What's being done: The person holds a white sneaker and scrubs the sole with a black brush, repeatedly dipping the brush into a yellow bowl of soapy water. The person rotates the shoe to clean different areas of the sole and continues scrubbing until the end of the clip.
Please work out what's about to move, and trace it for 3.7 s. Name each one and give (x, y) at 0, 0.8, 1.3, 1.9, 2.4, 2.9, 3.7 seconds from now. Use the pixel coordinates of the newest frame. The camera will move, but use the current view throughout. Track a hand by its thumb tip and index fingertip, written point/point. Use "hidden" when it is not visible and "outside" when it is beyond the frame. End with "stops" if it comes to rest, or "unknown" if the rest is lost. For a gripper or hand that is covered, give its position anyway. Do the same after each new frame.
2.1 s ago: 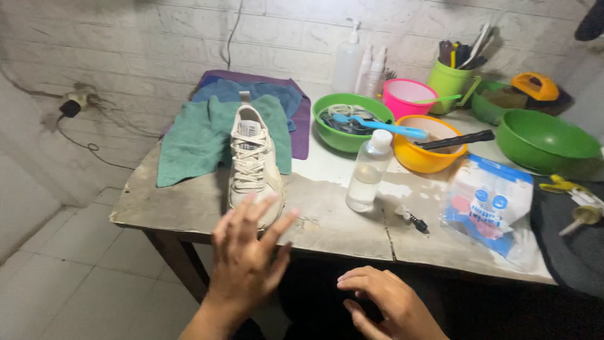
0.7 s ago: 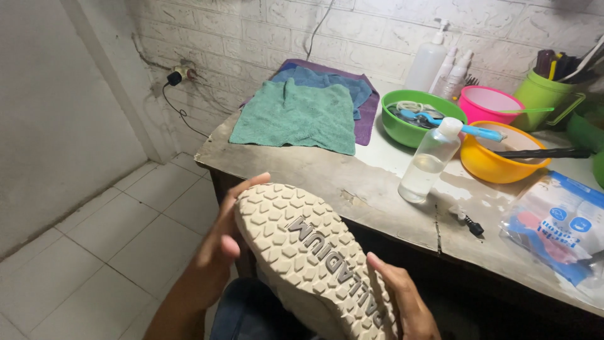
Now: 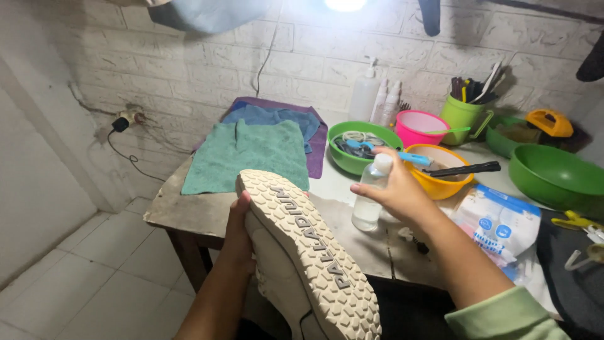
white sneaker: (304, 260) (277, 228) (334, 245) (273, 248) (326, 244) (380, 258) (332, 299)
yellow bowl: (437, 172) (437, 172) (437, 172) (437, 172) (437, 172) (433, 174) (419, 213)
clear bottle with white cap: (372, 194) (283, 151) (282, 159) stops
small black piece with white cotton wad: (414, 241) (407, 237) (403, 234) hidden hidden (292, 212) (292, 212)
blue and white facial cotton pack: (498, 231) (498, 231) (498, 231) (498, 231) (517, 228) (513, 236) (513, 236)
left hand: (241, 186)/(278, 182) (221, 180)/(260, 163) (294, 197)/(333, 197) (229, 202)/(274, 193) (276, 177)/(324, 181) (342, 185)/(384, 191) (285, 243)/(327, 211)
right hand: (353, 188)/(375, 151) (265, 160)/(282, 142) (402, 235)/(399, 215) (280, 207)/(283, 207) (432, 230)/(441, 225) (428, 200)/(430, 190) (419, 247)/(418, 235)

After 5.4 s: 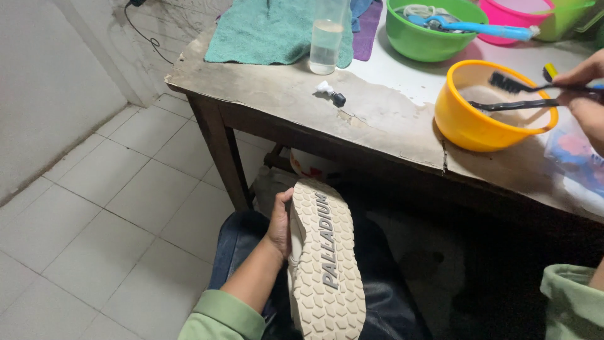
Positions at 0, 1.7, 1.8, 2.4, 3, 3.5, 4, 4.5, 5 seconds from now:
white sneaker: (326, 257) (351, 292) (350, 295) (334, 308) (333, 312) (332, 316) (331, 315) (329, 312) (326, 310)
black brush: (547, 86) (491, 166) (421, 246) (365, 307) (355, 276) (352, 276) (348, 275) (348, 287) (349, 301)
left hand: (294, 188)/(325, 192) (346, 203)/(367, 218) (342, 204)/(365, 228) (333, 227)/(345, 248) (337, 229)/(345, 248) (341, 227)/(347, 252) (332, 231)/(345, 249) (330, 227)/(344, 249) (328, 228)/(336, 250)
right hand: (559, 91)/(557, 85) (449, 224)/(448, 219) (412, 247)/(417, 248) (345, 333)/(352, 327) (342, 287)/(347, 285) (339, 288)/(342, 284) (333, 283)/(342, 285) (336, 308)/(353, 306) (338, 322)/(358, 330)

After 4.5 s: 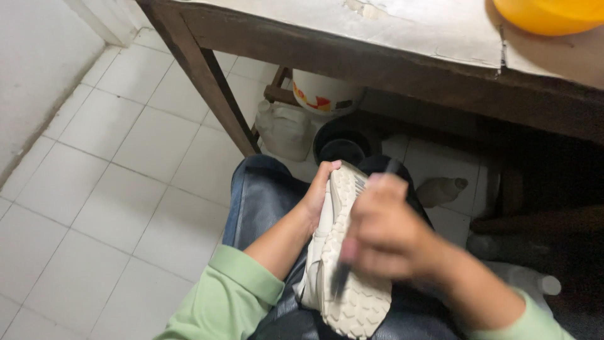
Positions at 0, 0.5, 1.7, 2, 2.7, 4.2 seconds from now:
black brush: (363, 231) (365, 245) (365, 218) (368, 234) (376, 225) (374, 214)
right hand: (350, 254)/(371, 250) (354, 266)/(376, 273) (349, 229)/(356, 231) (352, 257)/(369, 253) (355, 255)/(365, 251) (356, 229)/(359, 228)

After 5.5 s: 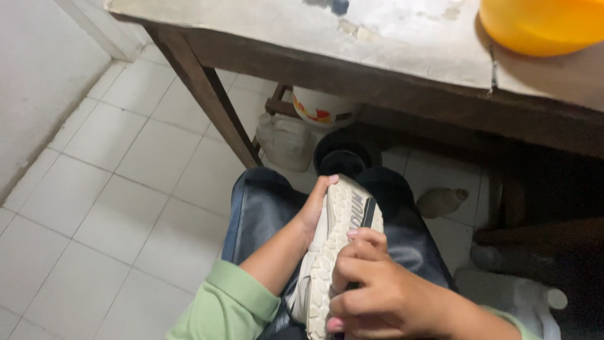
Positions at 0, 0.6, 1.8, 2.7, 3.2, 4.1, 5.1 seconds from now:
black brush: (353, 274) (354, 274) (354, 272) (349, 262) (352, 258) (345, 262) (352, 228)
right hand: (330, 330)/(338, 320) (332, 329)/(340, 319) (320, 334)/(338, 321) (330, 308)/(353, 296) (323, 311)/(352, 293) (347, 317)/(340, 313) (335, 256)/(339, 256)

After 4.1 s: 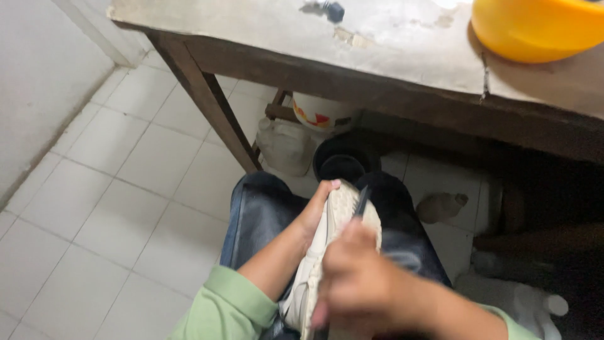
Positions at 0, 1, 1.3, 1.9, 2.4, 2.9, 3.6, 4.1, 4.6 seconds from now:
white sneaker: (327, 260) (331, 268) (331, 266) (330, 262) (330, 257) (334, 262) (336, 260) (339, 257) (340, 256)
black brush: (341, 264) (348, 231) (349, 232) (350, 244) (352, 254) (371, 211) (375, 229) (375, 236) (376, 234)
left hand: (339, 183)/(357, 203) (343, 182)/(363, 200) (341, 181)/(361, 196) (337, 177)/(353, 202) (334, 178)/(357, 198) (342, 172)/(361, 199) (348, 182)/(366, 204) (358, 175)/(375, 200) (360, 173)/(376, 197)
right hand: (341, 320)/(336, 315) (330, 258)/(335, 259) (326, 255)/(342, 253) (329, 268)/(344, 264) (336, 283)/(341, 279) (351, 223)/(353, 221) (355, 238)/(366, 241) (360, 255)/(360, 253) (353, 256)/(361, 252)

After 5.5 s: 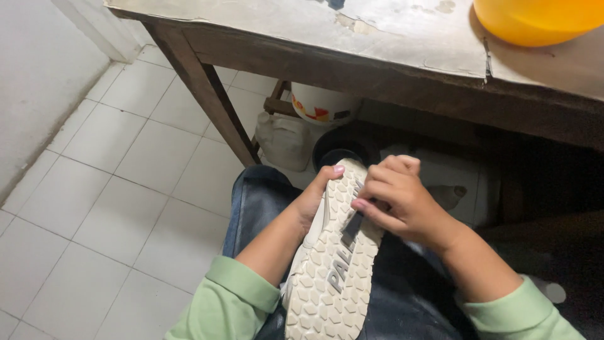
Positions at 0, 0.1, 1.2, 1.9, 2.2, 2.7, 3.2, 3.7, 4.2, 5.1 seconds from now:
black brush: (373, 198) (357, 247) (361, 223) (364, 209) (358, 230) (371, 197) (353, 240) (369, 198) (355, 253) (376, 220)
right hand: (355, 205)/(362, 207) (336, 259)/(357, 255) (339, 251)/(356, 249) (347, 225)/(354, 228) (332, 247)/(357, 252) (354, 204)/(365, 209) (324, 261)/(349, 261) (354, 200)/(365, 205) (324, 280)/(349, 275) (342, 229)/(366, 234)

